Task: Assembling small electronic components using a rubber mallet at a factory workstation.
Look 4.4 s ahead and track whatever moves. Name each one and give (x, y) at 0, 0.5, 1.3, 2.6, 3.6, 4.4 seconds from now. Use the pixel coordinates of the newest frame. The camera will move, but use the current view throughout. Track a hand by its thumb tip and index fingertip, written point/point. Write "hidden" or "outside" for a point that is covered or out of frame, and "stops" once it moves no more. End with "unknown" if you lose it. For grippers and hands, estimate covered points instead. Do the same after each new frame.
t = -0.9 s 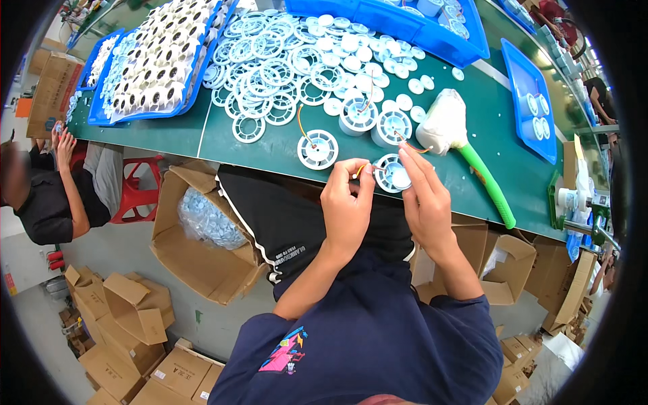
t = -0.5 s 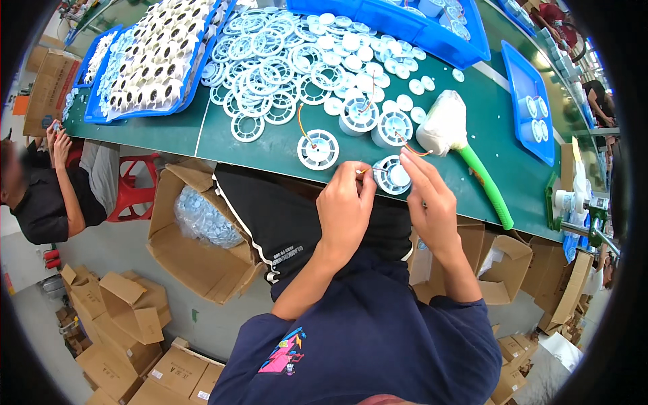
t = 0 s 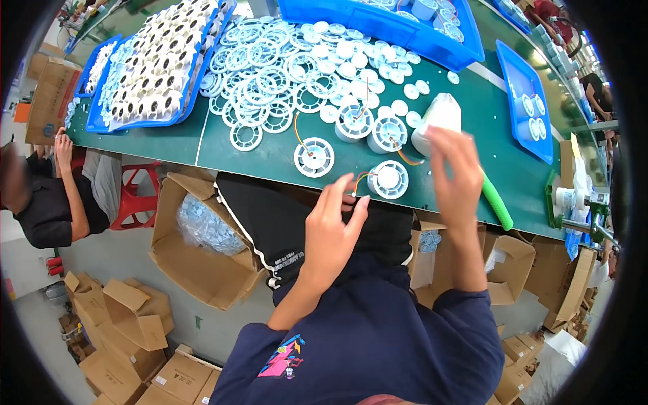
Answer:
small white round cap: (400, 107) (394, 102) (356, 111) hidden (358, 118) (358, 118)
small white round cap: hidden hidden hidden (403, 97) (403, 97) (403, 123)
left hand: (362, 198)/(354, 180) (366, 117)/(360, 99) (348, 99)/(344, 101) (380, 141)/(407, 113) (332, 177)/(306, 139) (329, 170)/(307, 137)
right hand: (434, 149)/(430, 134) (396, 113)/(394, 102) (353, 108)/(352, 102) (430, 124)/(433, 121) (404, 113)/(402, 94) (402, 120)/(398, 119)

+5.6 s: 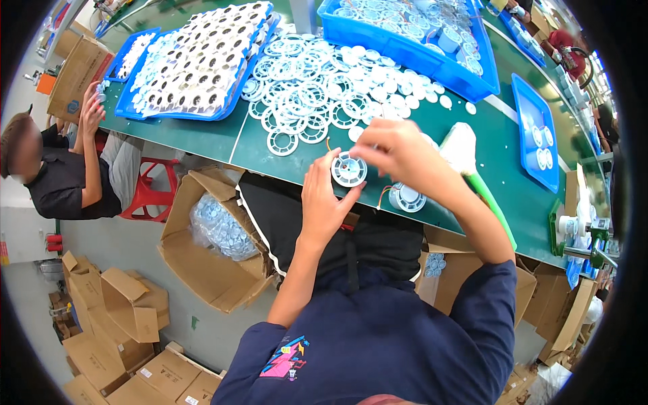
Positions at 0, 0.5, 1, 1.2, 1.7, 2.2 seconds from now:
small white round cap: (357, 154) hidden hidden hidden (354, 167) (354, 167)
left hand: (360, 183)/(338, 149) (360, 186)/(339, 150) (360, 188)/(339, 151) (361, 186)/(338, 151) (365, 178)/(352, 154) (368, 184)/(344, 148)
right hand: (355, 155)/(364, 152) (340, 172)/(348, 162) (351, 173)/(342, 147) (348, 178)/(338, 154) (358, 120)/(364, 109) (361, 125)/(365, 112)

